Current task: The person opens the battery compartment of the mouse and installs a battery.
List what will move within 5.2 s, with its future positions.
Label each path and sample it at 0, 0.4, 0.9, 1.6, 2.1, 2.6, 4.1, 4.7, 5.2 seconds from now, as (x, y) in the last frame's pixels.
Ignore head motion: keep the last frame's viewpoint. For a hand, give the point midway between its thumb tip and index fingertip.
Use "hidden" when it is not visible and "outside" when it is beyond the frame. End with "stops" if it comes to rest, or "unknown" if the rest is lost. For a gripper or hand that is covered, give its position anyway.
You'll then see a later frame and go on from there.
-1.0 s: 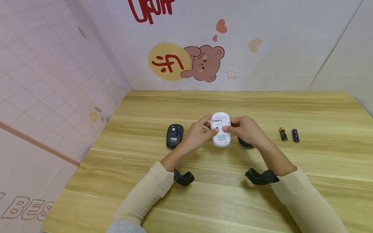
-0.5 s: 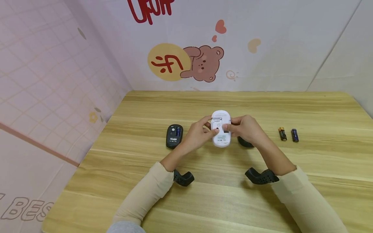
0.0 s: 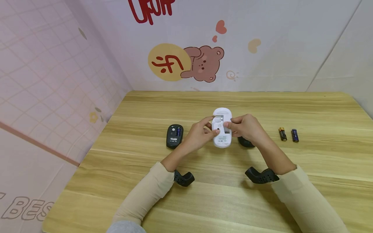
white computer mouse: (222, 132) (222, 133) (223, 133) (220, 133) (213, 127) (211, 126) (214, 127) stops
white battery cover: (226, 113) (227, 112) (227, 109) (230, 111) (228, 123) (226, 134) (228, 138) stops
left hand: (219, 125) (220, 125) (220, 126) (217, 126) (209, 120) (207, 119) (210, 120) stops
right hand: (226, 125) (227, 124) (228, 118) (234, 113) (232, 121) (230, 133) (230, 147) (231, 146) (248, 135)

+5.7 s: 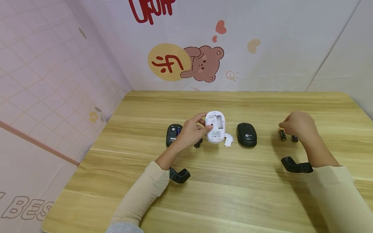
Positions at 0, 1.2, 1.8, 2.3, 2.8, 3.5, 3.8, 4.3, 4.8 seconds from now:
white computer mouse: (215, 127) (216, 128) (217, 128) (218, 129) (220, 129) stops
black and gold battery: (282, 134) (281, 134) (274, 128) (264, 122) (247, 118) (232, 117) (230, 118) (228, 121) (227, 124)
left hand: (212, 120) (213, 121) (213, 121) (215, 122) (216, 123) stops
right hand: (283, 129) (284, 135) (278, 132) (265, 125) (248, 121) (233, 121) (230, 121) (228, 122) (228, 124)

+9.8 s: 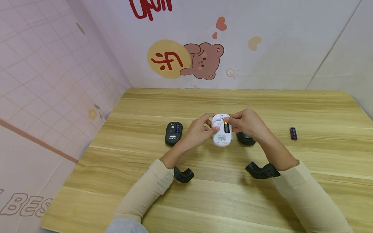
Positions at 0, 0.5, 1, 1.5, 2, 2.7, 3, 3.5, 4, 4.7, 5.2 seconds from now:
white computer mouse: (222, 130) (222, 131) (222, 131) (220, 131) (215, 133) (213, 135) (213, 135) stops
black and gold battery: (227, 126) (227, 126) (226, 125) (224, 126) (217, 128) (216, 130) (215, 130) (214, 130) (214, 129) (214, 129) hidden
left hand: (219, 122) (219, 122) (219, 122) (216, 122) (210, 124) (209, 127) (208, 127) (207, 128) (206, 129) (219, 123) (235, 135)
right hand: (226, 120) (227, 121) (227, 121) (230, 117) (231, 117) (232, 117) (233, 118) (236, 117) (239, 118) (256, 123) (256, 132)

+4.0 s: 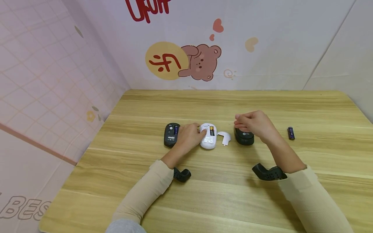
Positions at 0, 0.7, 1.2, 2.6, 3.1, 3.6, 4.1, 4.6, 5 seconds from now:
black computer mouse: (244, 135) (244, 135) (244, 135) (241, 127) (237, 121) (234, 116) (233, 116) (230, 118) (230, 120)
left hand: (204, 130) (217, 124) (233, 136) (232, 136) (230, 125) (228, 121) (229, 123) (224, 112) (225, 112)
right hand: (236, 118) (254, 123) (254, 132) (250, 127) (247, 123) (242, 118) (242, 115) (240, 120) (238, 117)

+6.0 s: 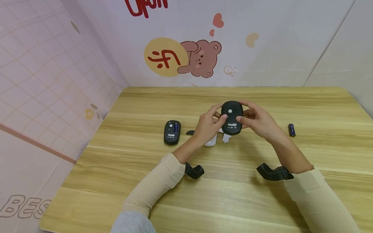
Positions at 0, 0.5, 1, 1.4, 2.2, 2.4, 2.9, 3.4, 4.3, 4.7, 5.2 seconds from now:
black battery cover: (236, 106) (237, 108) (238, 105) (237, 105) (239, 103) (239, 102) (239, 101) (240, 100) (256, 90) (267, 96) (273, 108)
right hand: (239, 109) (237, 110) (239, 109) (238, 108) (238, 107) (238, 107) (239, 107) (240, 106) (256, 100) (267, 106) (273, 116)

